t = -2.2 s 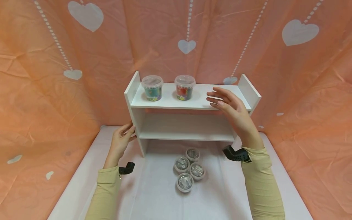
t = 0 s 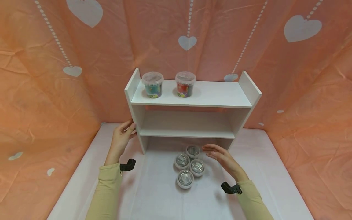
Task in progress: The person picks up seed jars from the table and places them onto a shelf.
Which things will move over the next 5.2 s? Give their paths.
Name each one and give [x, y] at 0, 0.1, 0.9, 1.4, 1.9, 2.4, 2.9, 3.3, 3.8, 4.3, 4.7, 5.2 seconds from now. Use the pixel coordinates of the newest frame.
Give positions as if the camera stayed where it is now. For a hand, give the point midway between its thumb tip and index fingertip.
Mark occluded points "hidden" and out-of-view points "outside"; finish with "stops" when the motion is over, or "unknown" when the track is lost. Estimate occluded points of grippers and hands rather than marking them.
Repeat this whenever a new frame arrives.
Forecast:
clear lidded seed jar with red and black label: [197, 168] [197, 168] [197, 168] [197, 168] [197, 168] [198, 168] [197, 168] [198, 168] [203, 166] [208, 164] [210, 162] [213, 159]
right hand: [206, 149] [206, 151] [203, 161] [200, 164] [198, 167] [197, 167] [196, 168] [196, 168] [201, 166] [207, 162] [209, 161] [213, 157]

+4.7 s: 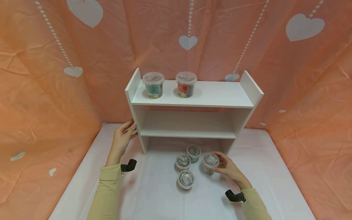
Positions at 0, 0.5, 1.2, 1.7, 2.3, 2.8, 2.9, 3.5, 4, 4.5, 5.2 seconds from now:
clear lidded seed jar with red and black label: [211, 163] [214, 159] [216, 154] [218, 148] [222, 134] [224, 123] [225, 121] [225, 108] [226, 98] [223, 92] [219, 89]
right hand: [210, 161] [214, 158] [216, 153] [217, 146] [223, 131] [224, 119] [224, 117] [226, 102] [227, 92] [224, 87] [221, 84]

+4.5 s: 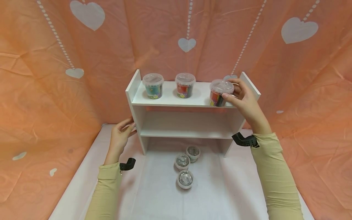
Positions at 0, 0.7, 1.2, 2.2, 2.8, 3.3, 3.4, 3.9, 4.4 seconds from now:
clear lidded seed jar with red and black label: [221, 93] [217, 90] [216, 88] stops
right hand: [222, 88] [219, 85] [218, 82] [222, 81] [229, 86] [234, 92] [234, 93] [229, 106] [217, 121]

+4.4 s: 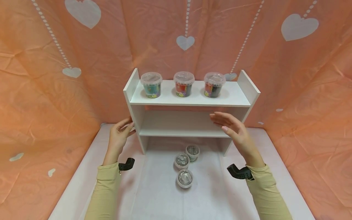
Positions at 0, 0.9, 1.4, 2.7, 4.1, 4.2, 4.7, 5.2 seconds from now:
right hand: [216, 120] [202, 140] [194, 158] [188, 174] [186, 177] stops

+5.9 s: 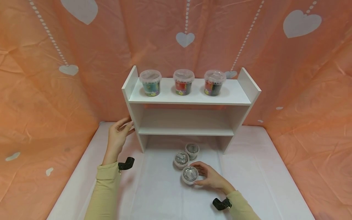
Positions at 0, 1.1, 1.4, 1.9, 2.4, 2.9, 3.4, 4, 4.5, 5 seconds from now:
clear lidded seed jar with silver packet: [190, 175] [201, 168] [204, 165] [204, 160] [202, 155] [198, 149] [194, 145] [187, 140] [180, 134] [174, 132]
right hand: [190, 175] [202, 167] [204, 164] [206, 160] [204, 154] [200, 148] [195, 144] [188, 138] [181, 133] [175, 130]

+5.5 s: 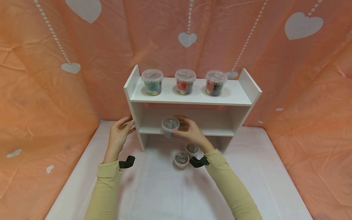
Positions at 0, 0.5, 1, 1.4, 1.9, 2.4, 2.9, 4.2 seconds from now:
clear lidded seed jar with silver packet: [171, 126] [165, 124] [161, 122] [159, 119] stops
right hand: [171, 124] [166, 121] [162, 119] [161, 118] [159, 115] [165, 117] [174, 121] [195, 134]

